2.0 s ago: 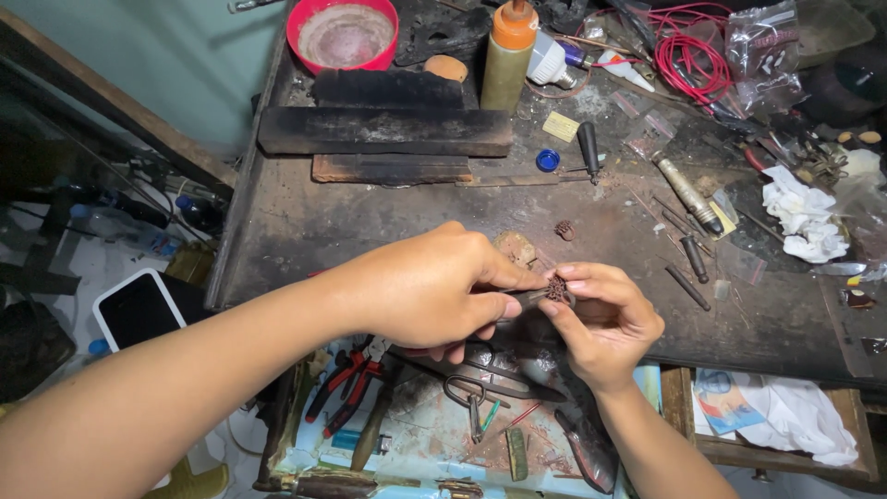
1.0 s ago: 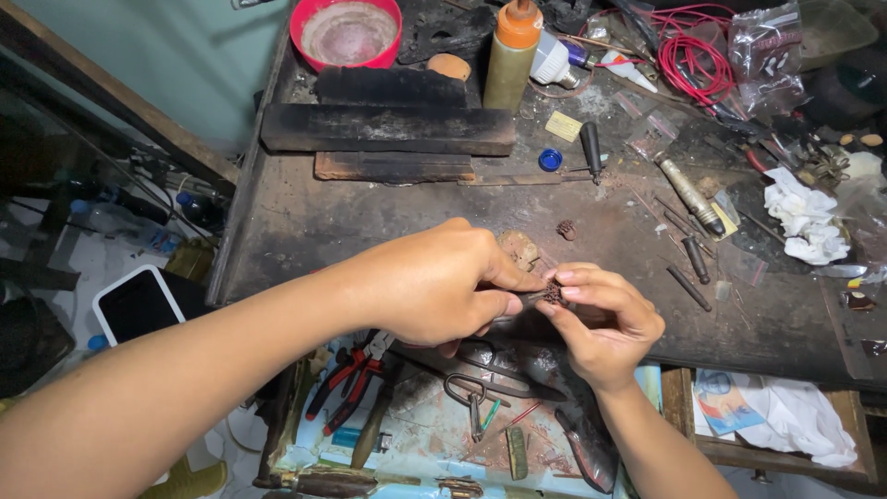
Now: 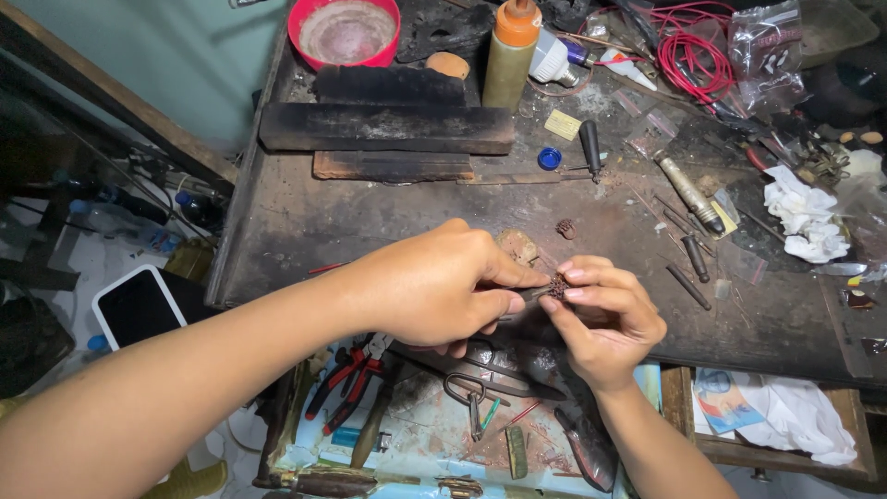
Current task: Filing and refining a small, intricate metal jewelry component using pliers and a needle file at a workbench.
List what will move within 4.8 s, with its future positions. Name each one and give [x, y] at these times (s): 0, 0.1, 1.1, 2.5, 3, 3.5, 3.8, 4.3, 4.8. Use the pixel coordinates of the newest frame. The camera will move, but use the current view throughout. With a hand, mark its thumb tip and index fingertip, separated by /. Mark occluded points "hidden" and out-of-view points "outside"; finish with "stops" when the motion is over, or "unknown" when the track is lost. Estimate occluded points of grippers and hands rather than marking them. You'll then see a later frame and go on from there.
small red-handled pointed pliers: [510, 298] [510, 298] [508, 297] [493, 307] [493, 309] [495, 312] [499, 307] [498, 308] [498, 315]
small ornate copper jewelry piece: [559, 287] [558, 287] [556, 287] [543, 307] [541, 312] [541, 317] [540, 311] [537, 312] [539, 320]
left hand: [516, 299]/[542, 279] [515, 299]/[541, 279] [517, 288]/[539, 293] [530, 309]/[534, 292] [528, 313]/[533, 297] [527, 318]/[536, 301] [523, 315]/[537, 301] [523, 319]/[542, 302] [522, 323]/[545, 303]
right hand: [539, 300]/[569, 295] [539, 298]/[568, 297] [539, 300]/[568, 292] [538, 332]/[558, 304] [536, 334]/[558, 310] [534, 339]/[561, 316] [537, 345]/[570, 311] [547, 326]/[562, 311] [547, 333]/[561, 317]

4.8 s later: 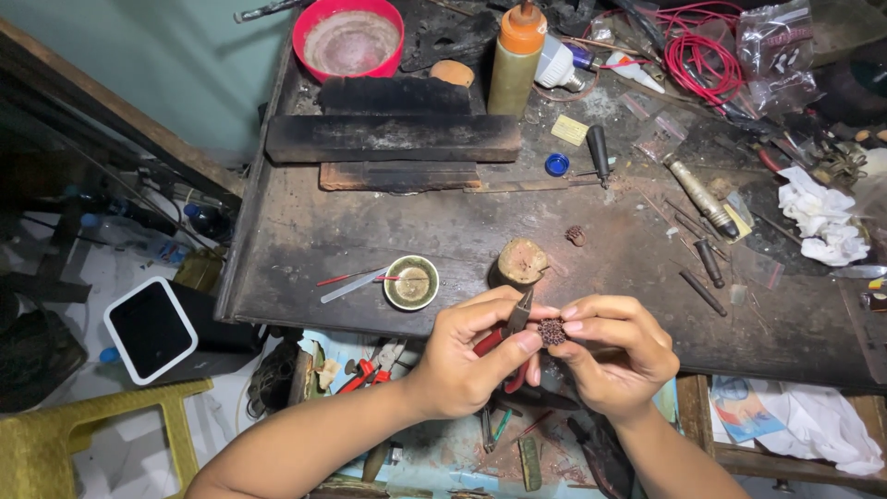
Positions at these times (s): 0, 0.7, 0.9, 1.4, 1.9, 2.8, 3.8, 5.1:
left hand: [535, 337]/[558, 315] [534, 335]/[555, 314] [532, 333]/[552, 316] [529, 328]/[537, 301] [527, 321]/[538, 318] [533, 335]/[545, 322] [531, 344]/[548, 321] [529, 329]/[537, 308]
right hand: [560, 345]/[574, 328] [555, 343]/[567, 326] [553, 339]/[565, 326] [549, 334]/[566, 323] [551, 344]/[566, 330] [546, 356]/[566, 329] [549, 350]/[568, 347] [544, 339]/[568, 333]

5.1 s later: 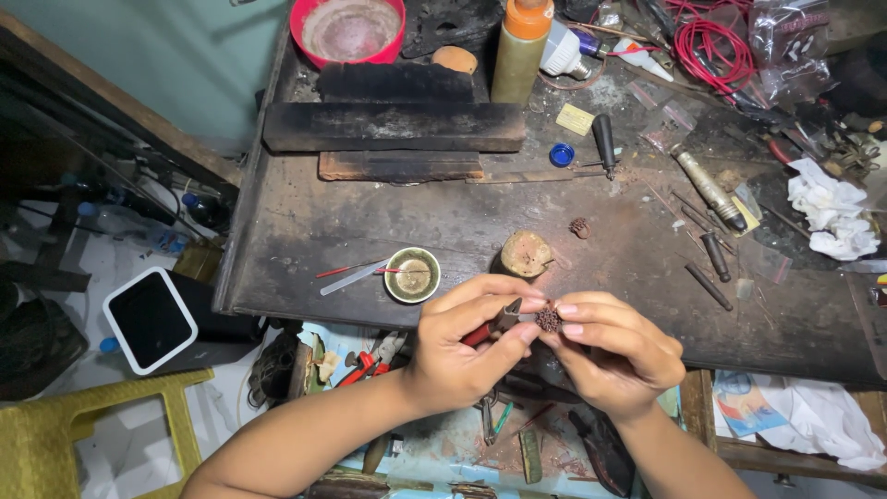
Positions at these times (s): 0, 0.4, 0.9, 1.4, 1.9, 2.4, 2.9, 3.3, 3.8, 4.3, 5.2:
small red-handled pointed pliers: [495, 327] [491, 337] [489, 336] [492, 334] [493, 335] [497, 323] [529, 351] [526, 364] [528, 361] stops
small ornate copper jewelry piece: [549, 319] [544, 317] [541, 318] [541, 319] [543, 323] [547, 320] [579, 308] stops
left hand: [531, 325]/[540, 303] [526, 328]/[527, 312] [525, 328]/[519, 320] [528, 326]/[524, 321] [531, 331]/[523, 326] [532, 325]/[539, 316] [531, 361]/[570, 305] [534, 370]/[569, 316] stops
right hand: [546, 335]/[571, 330] [539, 331]/[562, 331] [540, 334]/[553, 332] [539, 336]/[554, 335] [546, 337]/[560, 333] [543, 341]/[564, 327] [572, 324]/[604, 317] [572, 327]/[600, 317] [573, 331]/[603, 321] [578, 331]/[605, 324] [570, 328]/[601, 332]

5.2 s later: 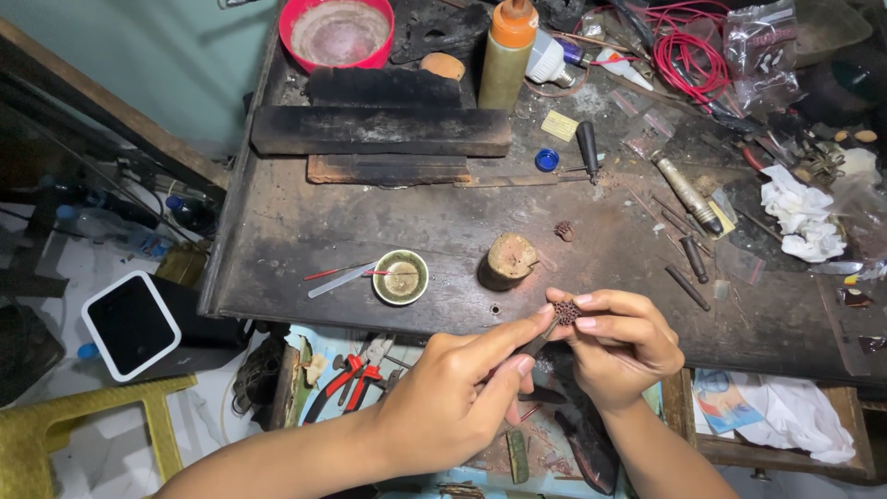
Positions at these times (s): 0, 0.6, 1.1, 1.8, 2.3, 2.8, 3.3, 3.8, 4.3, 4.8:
right hand: [555, 326]/[585, 329] [551, 323]/[582, 331] [552, 324]/[582, 327] [565, 332]/[592, 323] [565, 333]/[580, 312] stops

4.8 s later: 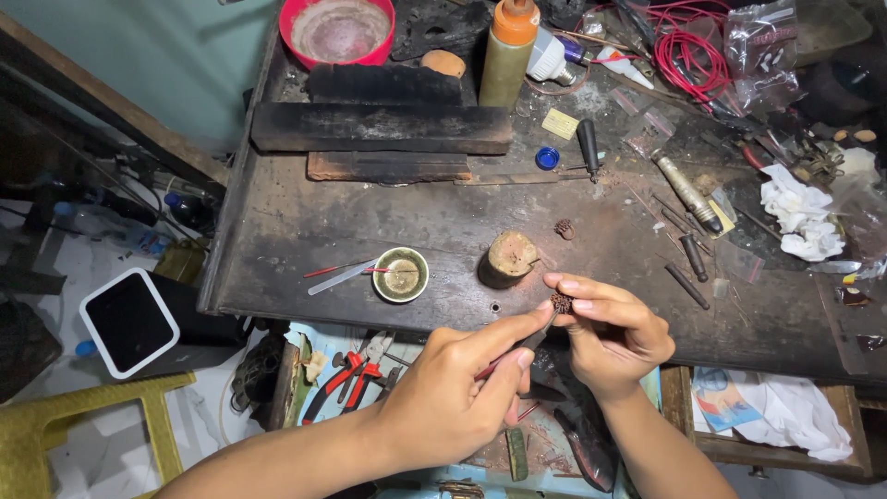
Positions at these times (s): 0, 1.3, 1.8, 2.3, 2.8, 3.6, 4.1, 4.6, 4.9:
right hand: [558, 308]/[581, 313] [566, 327]/[589, 311] stops

